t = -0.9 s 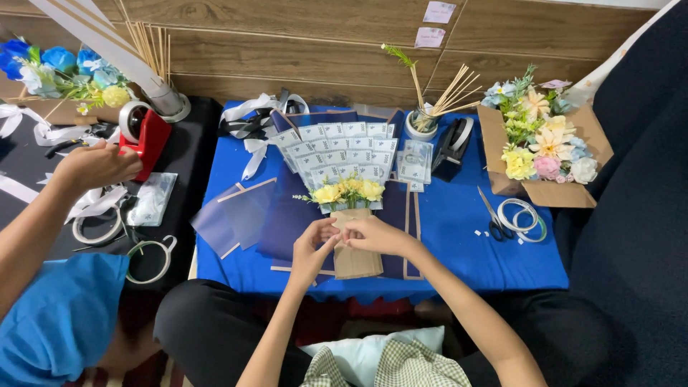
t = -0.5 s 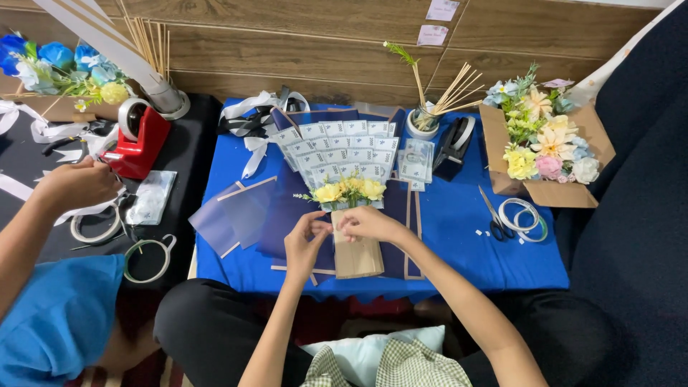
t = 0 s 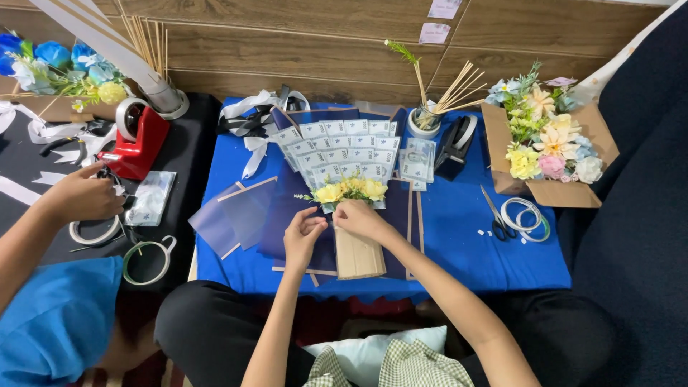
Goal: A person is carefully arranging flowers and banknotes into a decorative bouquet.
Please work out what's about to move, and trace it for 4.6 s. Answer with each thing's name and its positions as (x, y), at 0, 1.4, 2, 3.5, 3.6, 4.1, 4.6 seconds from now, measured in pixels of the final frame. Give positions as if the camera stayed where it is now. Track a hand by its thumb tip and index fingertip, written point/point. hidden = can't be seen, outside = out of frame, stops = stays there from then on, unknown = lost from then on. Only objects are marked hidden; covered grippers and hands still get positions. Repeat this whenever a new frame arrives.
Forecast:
left hand: (326, 225)/(316, 208) (329, 228)/(313, 205) (326, 229)/(312, 203) (344, 224)/(323, 204) (337, 226)/(319, 210) (352, 235)/(332, 224) (355, 244)/(336, 218)
right hand: (334, 222)/(335, 225) (336, 225)/(339, 216) (335, 227)/(339, 217) (354, 208)/(358, 208) (372, 211)/(374, 213) (369, 238)/(374, 234) (371, 242)/(379, 225)

